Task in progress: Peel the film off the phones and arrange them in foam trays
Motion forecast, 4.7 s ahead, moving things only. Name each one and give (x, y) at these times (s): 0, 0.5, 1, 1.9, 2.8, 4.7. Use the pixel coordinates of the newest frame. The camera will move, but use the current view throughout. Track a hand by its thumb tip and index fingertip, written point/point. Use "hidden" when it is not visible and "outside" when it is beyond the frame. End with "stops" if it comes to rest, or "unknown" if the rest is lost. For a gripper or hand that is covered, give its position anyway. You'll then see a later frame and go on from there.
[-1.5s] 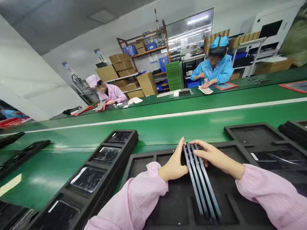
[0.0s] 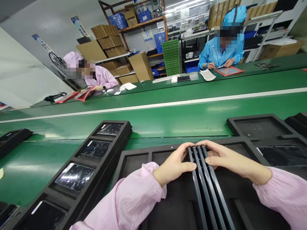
dark smartphone: (197, 188) (196, 191) (198, 193) (200, 186) (217, 199) (192, 186)
left hand: (202, 168)/(197, 146) (198, 161)/(194, 149) (202, 177)/(197, 145) (207, 172)/(192, 139) (200, 198)/(201, 165) (194, 194)/(188, 173)
right hand: (202, 160)/(193, 147) (199, 158)/(194, 149) (204, 171)/(192, 146) (203, 168)/(196, 143) (216, 165)/(213, 141) (206, 205)/(184, 207)

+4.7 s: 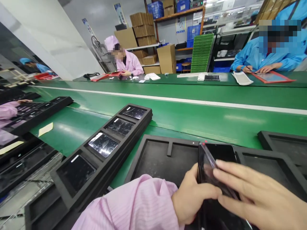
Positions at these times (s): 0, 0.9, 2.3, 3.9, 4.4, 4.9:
dark smartphone: (222, 185) (212, 197) (208, 199) hidden (272, 180) (272, 180)
dark smartphone: hidden hidden hidden (224, 186) (219, 175) (216, 180)
clear protective film: (217, 172) (199, 161) (202, 160) hidden hidden hidden
clear protective film: hidden hidden hidden hidden (208, 184) (205, 164)
left hand: (224, 194)/(216, 172) (208, 165)/(224, 178) (207, 168)/(203, 169) (227, 207)/(221, 178) (227, 188)/(218, 169) (224, 179)/(215, 165)
right hand: (238, 209)/(214, 202) (222, 163)/(230, 169) (221, 165)/(228, 173) (232, 174)/(226, 179) unknown

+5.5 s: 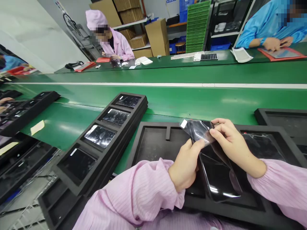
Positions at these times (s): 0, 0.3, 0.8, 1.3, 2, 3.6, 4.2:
dark smartphone: (215, 161) (214, 162) (210, 174) (215, 186) (212, 165) hidden hidden
dark smartphone: hidden hidden hidden hidden hidden (212, 153) (216, 163)
dark smartphone: hidden hidden hidden hidden hidden (241, 144) (203, 170)
clear protective film: hidden hidden hidden hidden hidden (198, 150) (195, 128)
right hand: (211, 129)/(213, 139) (209, 130)/(212, 138) (221, 133)/(226, 143) (222, 138)/(228, 152) (215, 132)/(215, 127) (225, 175)/(206, 173) (210, 130)/(211, 138)

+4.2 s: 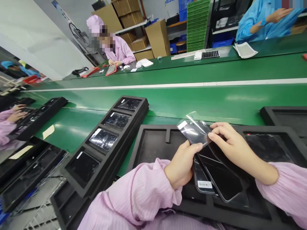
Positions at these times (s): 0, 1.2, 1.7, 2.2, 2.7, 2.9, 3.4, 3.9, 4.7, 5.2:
dark smartphone: hidden hidden (251, 197) (231, 176) (234, 179) stops
dark smartphone: (218, 167) (246, 192) (226, 175) (195, 149) stops
dark smartphone: (203, 176) (206, 155) (194, 147) (192, 146) (221, 167) (220, 166) (205, 163) (206, 162) (223, 176) (226, 179)
clear protective film: (194, 131) (214, 164) hidden hidden hidden hidden hidden hidden hidden hidden
clear protective film: hidden hidden hidden hidden hidden hidden hidden hidden (188, 173) (196, 180)
left hand: (207, 144)/(207, 140) (219, 145)/(214, 142) (200, 131)/(199, 130) (190, 141)/(186, 129) (212, 181)/(218, 142) (208, 174)/(200, 135) (203, 173)/(214, 178) (204, 174)/(218, 183) (201, 165)/(189, 164) (193, 169)/(188, 169)
right hand: (210, 133)/(212, 141) (230, 145)/(242, 161) (224, 138)/(221, 132) (208, 145)/(207, 149) (224, 134)/(218, 133) (233, 133)/(231, 140) (226, 128)/(211, 131) (228, 129)/(208, 132) (289, 170)/(246, 141) (299, 192)/(263, 159)

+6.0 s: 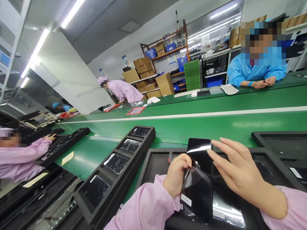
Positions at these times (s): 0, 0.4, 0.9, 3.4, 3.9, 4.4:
dark smartphone: (266, 172) (266, 172) (266, 172) (266, 172) (263, 197) hidden
dark smartphone: (198, 179) (201, 170) (206, 176) (162, 180) (158, 184) (155, 182)
clear protective film: (193, 184) (195, 171) (197, 153) hidden hidden hidden
left hand: (188, 167)/(188, 167) (192, 159)/(192, 148) (194, 162)/(197, 157) (171, 157)/(171, 153) (162, 183)/(164, 162) (156, 172)/(153, 160)
right hand: (218, 159)/(205, 154) (208, 169)/(195, 168) (206, 157)/(211, 164) unknown

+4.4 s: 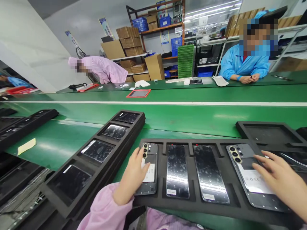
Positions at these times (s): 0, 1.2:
dark smartphone: (177, 171) (189, 165)
dark smartphone: (147, 169) (155, 164)
left hand: (148, 159)/(144, 147) (185, 195)/(188, 177)

